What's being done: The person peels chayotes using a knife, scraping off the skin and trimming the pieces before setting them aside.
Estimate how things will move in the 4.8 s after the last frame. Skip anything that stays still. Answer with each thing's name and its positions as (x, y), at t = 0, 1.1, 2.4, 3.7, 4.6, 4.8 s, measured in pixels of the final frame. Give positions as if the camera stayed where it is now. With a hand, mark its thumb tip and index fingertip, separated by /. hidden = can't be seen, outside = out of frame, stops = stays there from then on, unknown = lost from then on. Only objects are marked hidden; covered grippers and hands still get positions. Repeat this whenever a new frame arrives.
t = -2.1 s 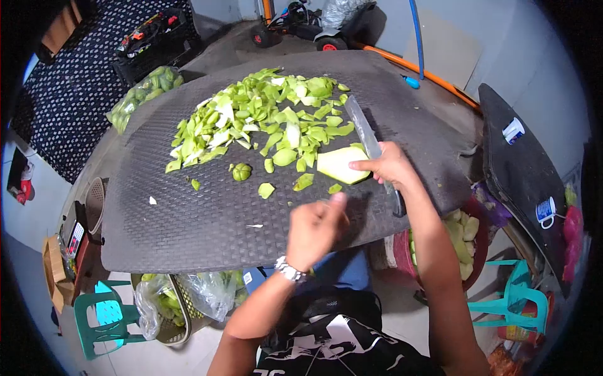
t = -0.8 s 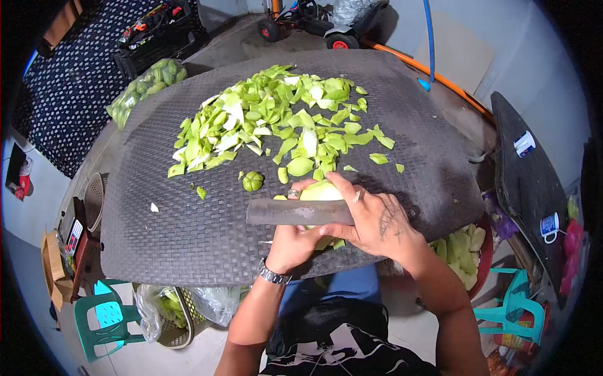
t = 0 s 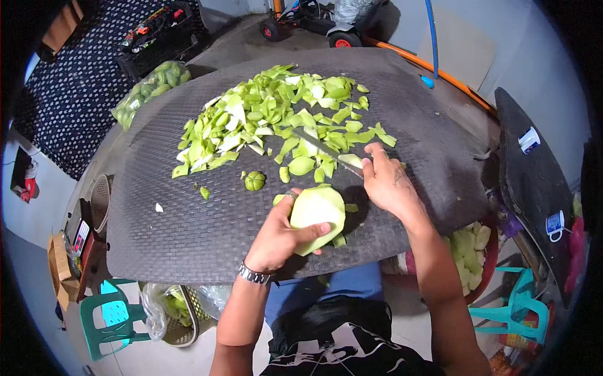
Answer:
peeled chayote half: (318, 217) (286, 203) (293, 219) (299, 223) (294, 214) (291, 214)
large kitchen knife: (345, 163) (339, 196) (337, 241) (337, 255) (325, 264) (325, 265)
left hand: (331, 225)/(320, 200) (246, 190)/(280, 174) (265, 194)/(294, 177) (278, 205)/(296, 181) (254, 199)/(286, 181) (249, 203)/(283, 182)
right hand: (364, 158)/(371, 156) (333, 222)/(332, 217) (342, 258)/(351, 253) (342, 261)/(332, 263) (325, 278)/(342, 265) (327, 276)/(344, 266)

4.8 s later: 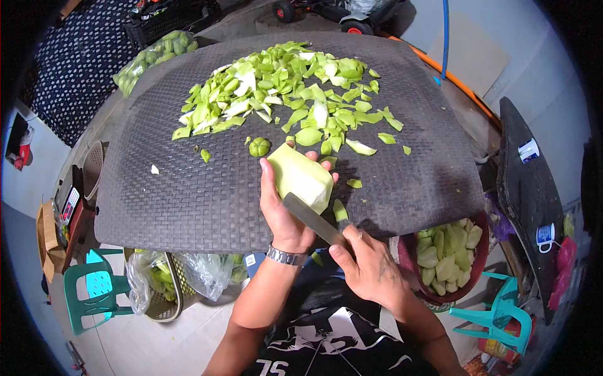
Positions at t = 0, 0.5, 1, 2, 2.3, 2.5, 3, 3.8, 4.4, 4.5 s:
peeled chayote half: (300, 179) (305, 188) (297, 174) (289, 174) (290, 178) (292, 179) (305, 186) stops
large kitchen knife: (330, 235) (330, 225) (335, 212) (344, 221) (342, 226) (342, 229) (342, 227) (344, 233) stops
left hand: (258, 162)/(294, 146) (263, 177)/(304, 160) (309, 173)/(302, 147) (260, 151)/(289, 137) (265, 155)/(287, 138) (270, 157)/(291, 139) (284, 164)/(312, 153) (298, 167)/(313, 151) (287, 163)/(311, 156) (287, 163)/(312, 156)
right hand: (331, 248)/(347, 239) (330, 238)/(345, 230) (348, 212)/(345, 243) (345, 236)/(356, 226) (344, 243)/(355, 234) (344, 245)/(356, 237) (341, 241)/(353, 233) (340, 249)/(351, 242) (339, 248)/(349, 241) (336, 252)/(344, 247)

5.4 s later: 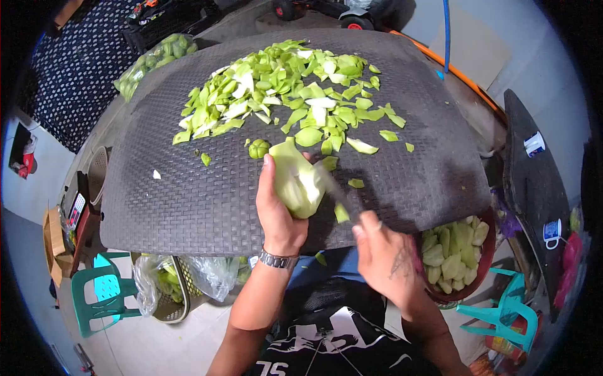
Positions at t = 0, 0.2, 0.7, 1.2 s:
large kitchen knife: (351, 207) (344, 213) (326, 236) (324, 224)
left hand: (262, 155)/(291, 148) (259, 158)/(292, 148) (253, 166)/(282, 148) (262, 179)/(287, 159)
right hand: (360, 232)/(365, 222) (356, 237)/(361, 229) (348, 265)/(341, 237) (344, 254)/(339, 225)

